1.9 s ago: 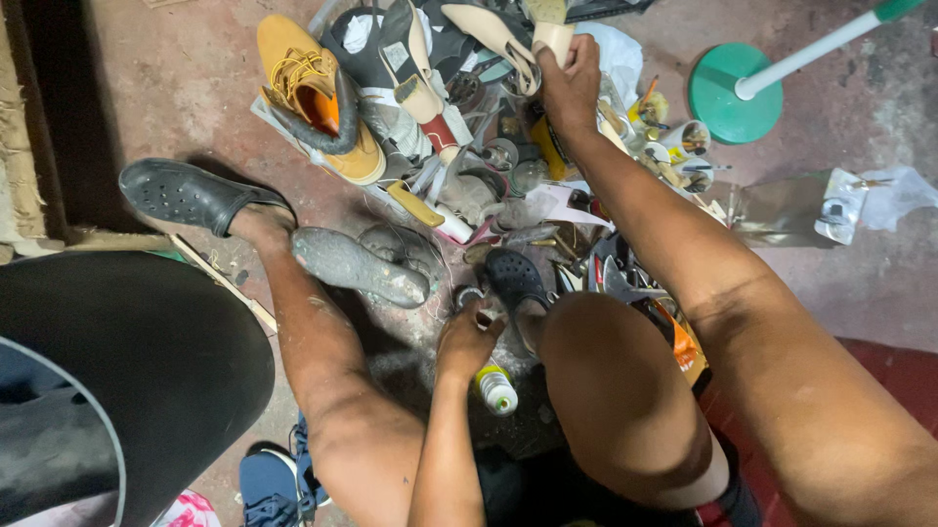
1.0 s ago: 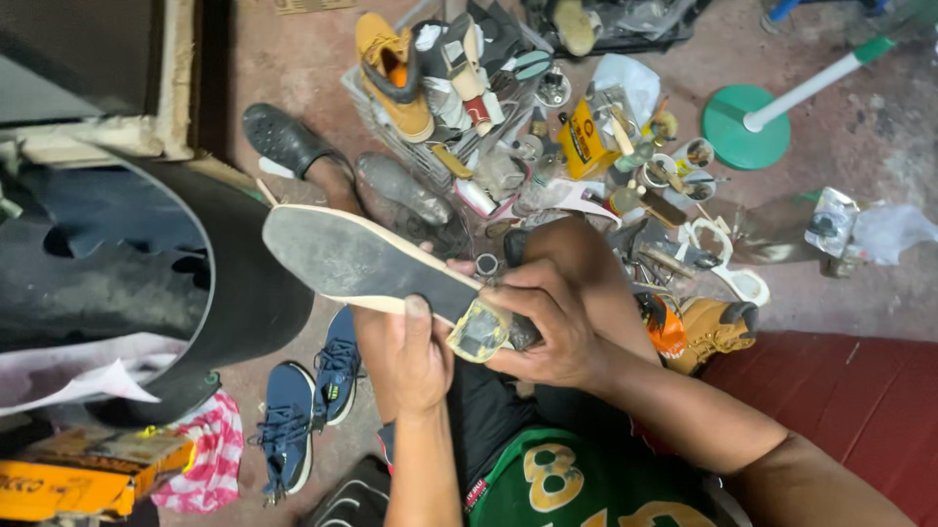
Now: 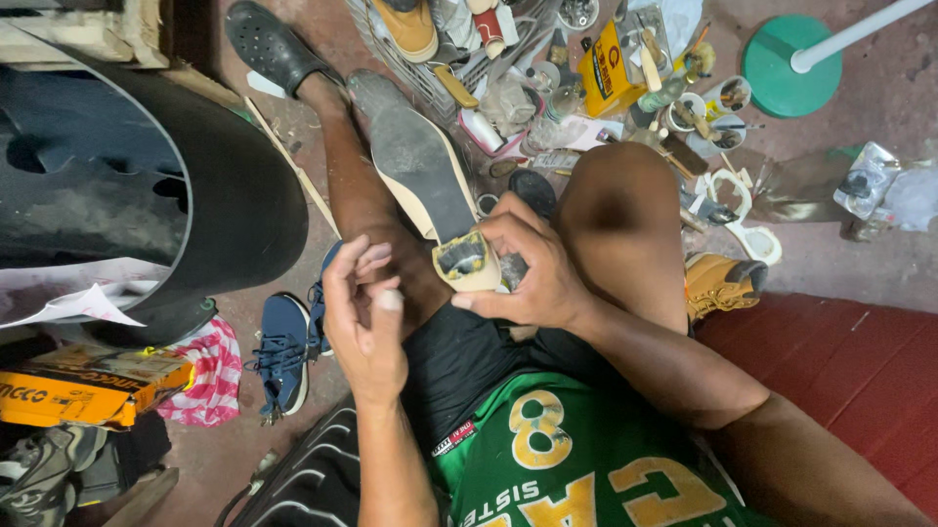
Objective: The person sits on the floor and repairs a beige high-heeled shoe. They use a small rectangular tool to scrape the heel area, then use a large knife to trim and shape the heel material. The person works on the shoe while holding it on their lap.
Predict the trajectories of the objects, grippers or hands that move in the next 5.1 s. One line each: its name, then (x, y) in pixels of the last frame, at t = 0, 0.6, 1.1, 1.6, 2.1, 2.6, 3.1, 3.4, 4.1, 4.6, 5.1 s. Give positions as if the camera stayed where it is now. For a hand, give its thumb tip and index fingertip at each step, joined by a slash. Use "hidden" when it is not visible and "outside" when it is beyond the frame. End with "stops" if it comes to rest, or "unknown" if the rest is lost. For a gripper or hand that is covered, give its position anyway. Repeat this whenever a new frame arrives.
beige high-heeled slingback shoe: (432, 190) (441, 181) (424, 159) (425, 159) (429, 180) (422, 175) (405, 183) (403, 185) (378, 192) (383, 192) (381, 202)
left hand: (389, 280)/(360, 235) (477, 278)/(417, 225) (488, 295)/(429, 250) (484, 300)/(428, 251) (437, 306)/(413, 240) (461, 283)/(412, 240) (473, 317)/(400, 262) (483, 315)/(415, 267) (489, 299)/(426, 257) (429, 271)/(415, 244) (438, 264)/(413, 235)
right hand: (460, 301)/(473, 238) (453, 299)/(472, 233) (454, 299)/(470, 244) (461, 286)/(471, 246) (452, 305)/(464, 241) (457, 298)/(456, 248) (458, 308)/(461, 255) (457, 312)/(462, 256) (463, 312)/(464, 252) (455, 309)/(457, 245) (455, 298)/(443, 245)

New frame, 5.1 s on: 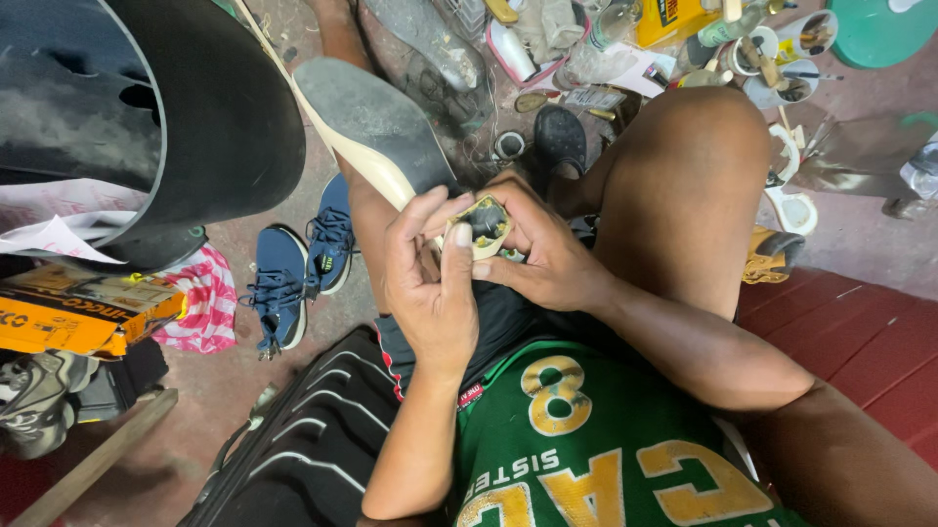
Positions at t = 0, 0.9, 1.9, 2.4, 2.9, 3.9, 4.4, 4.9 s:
beige high-heeled slingback shoe: (399, 149) (417, 126) (438, 129) (412, 141) (430, 141) (360, 182) (348, 151) (350, 153)
left hand: (462, 230)/(435, 194) (532, 254)/(435, 203) (419, 254)/(389, 186) (358, 232)/(425, 168) (459, 222)/(455, 177) (336, 204)/(385, 124) (343, 170)/(376, 111) (362, 180)/(382, 123)
right hand: (475, 268)/(466, 206) (468, 272)/(476, 220) (465, 298)/(476, 229) (483, 318)/(492, 249) (497, 319)/(511, 252) outside unknown

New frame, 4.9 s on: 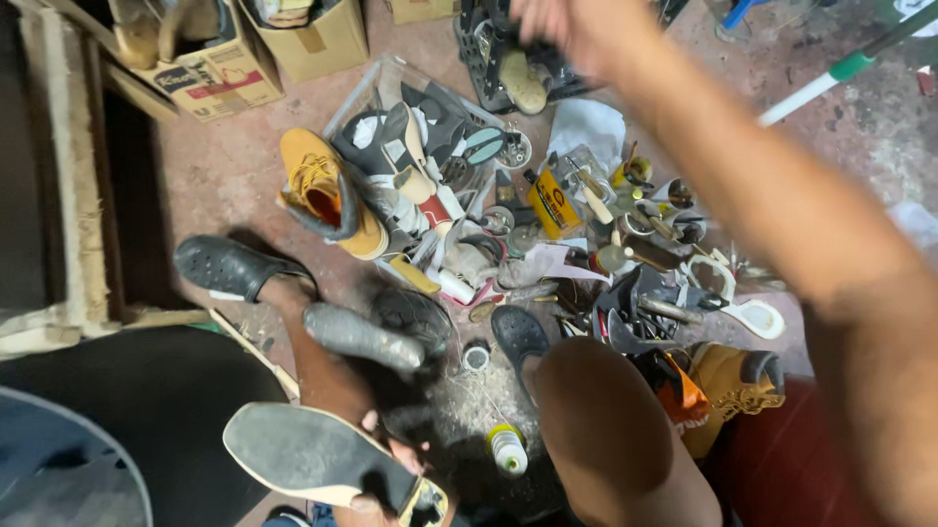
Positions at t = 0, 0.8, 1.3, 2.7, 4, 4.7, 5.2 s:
beige high-heeled slingback shoe: (334, 461) outside outside outside (467, 450) (454, 478) (435, 500)
left hand: (349, 490)/(357, 413) outside/(419, 461) outside/(444, 467) (501, 524)/(472, 489) outside outside outside

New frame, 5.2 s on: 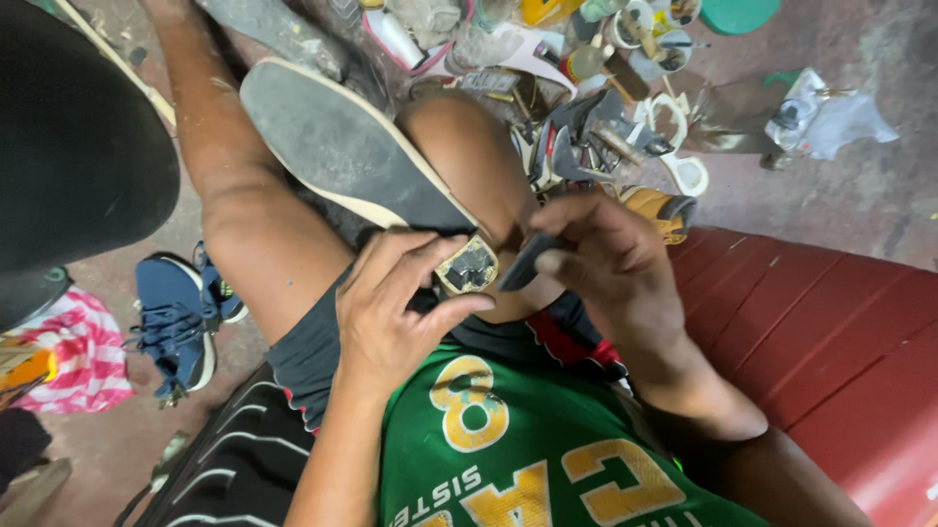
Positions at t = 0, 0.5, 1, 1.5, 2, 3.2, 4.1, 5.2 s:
beige high-heeled slingback shoe: (366, 168) (363, 170) (377, 161) (374, 160) (373, 161) (372, 165) (381, 157) (410, 278)
black rubber heel tip: (525, 262) (490, 287) (491, 283) (490, 283) (493, 282) (494, 284) (466, 269) (380, 298)
left hand: (487, 303)/(451, 240) (459, 313)/(469, 244) (455, 301)/(476, 249) (464, 296)/(481, 250) (468, 291)/(484, 254) (473, 289)/(487, 254) (431, 273)/(454, 241) (358, 353)/(363, 271)
right hand: (547, 265)/(544, 225) (513, 293)/(508, 259) (511, 287)/(513, 253) (514, 286)/(519, 252) (515, 288)/(518, 255) (512, 274)/(517, 258) (494, 295)/(474, 227) (413, 341)/(413, 277)

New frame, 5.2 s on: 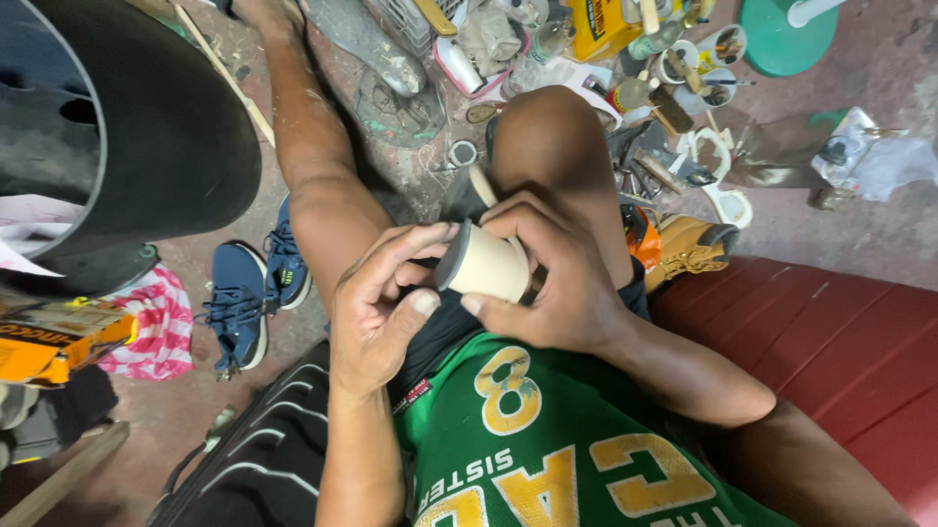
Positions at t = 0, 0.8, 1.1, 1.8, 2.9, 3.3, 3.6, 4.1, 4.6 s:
beige high-heeled slingback shoe: (481, 242) (452, 262) (451, 266) (452, 308) (466, 369) (463, 375) (461, 376) (467, 378) (475, 376)
black rubber heel tip: (453, 256) (416, 258) (410, 247) (421, 220) (422, 266) (424, 273) (425, 274) (434, 273) (453, 272)
left hand: (433, 295)/(441, 232) (380, 295)/(417, 241) (371, 301)/(415, 230) (421, 261)/(410, 218) (439, 292)/(421, 230) (435, 297)/(424, 238) (436, 298)/(426, 239) (443, 293)/(431, 240) (454, 288)/(449, 238)
right hand: (474, 301)/(482, 243) (448, 333)/(449, 255) (452, 322)/(452, 244) (503, 190)/(445, 226) (456, 299)/(437, 237) (453, 298)/(442, 241) (454, 298)/(443, 244) (457, 299)/(444, 240) (465, 296)/(455, 238)

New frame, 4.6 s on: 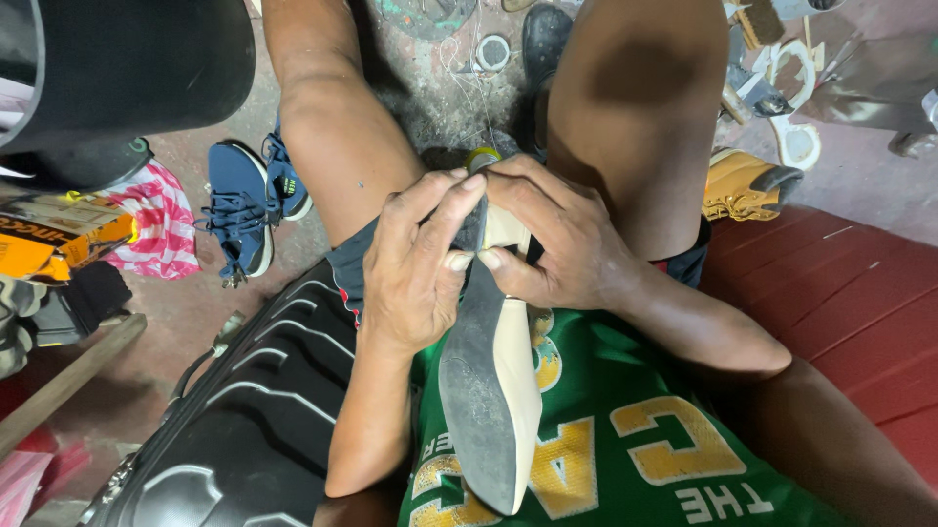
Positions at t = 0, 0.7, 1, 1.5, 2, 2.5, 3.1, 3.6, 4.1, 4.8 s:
beige high-heeled slingback shoe: (488, 348) (493, 343) (492, 343) (530, 352) (502, 338) (486, 330) (500, 329) (504, 312) (512, 313) (497, 290)
black rubber heel tip: (471, 224) (474, 220) (476, 220) (476, 214) (462, 207) (459, 204) (471, 210) (487, 204) (495, 208) (501, 187)
left hand: (471, 246)/(469, 181) (464, 231)/(468, 180) (473, 233)/(469, 177) (485, 242)/(438, 171) (474, 230)/(422, 165) (472, 227)/(424, 166) (479, 231)/(429, 178) (490, 232)/(453, 181) (494, 239)/(457, 175) (470, 274)/(486, 210)
right hand: (483, 252)/(476, 180) (492, 248)/(487, 176) (494, 248)/(489, 177) (505, 237)/(481, 174) (495, 258)/(469, 166) (482, 241)/(471, 156) (493, 248)/(477, 153) (498, 225)/(473, 159) (497, 226)/(475, 161) (495, 254)/(467, 138)

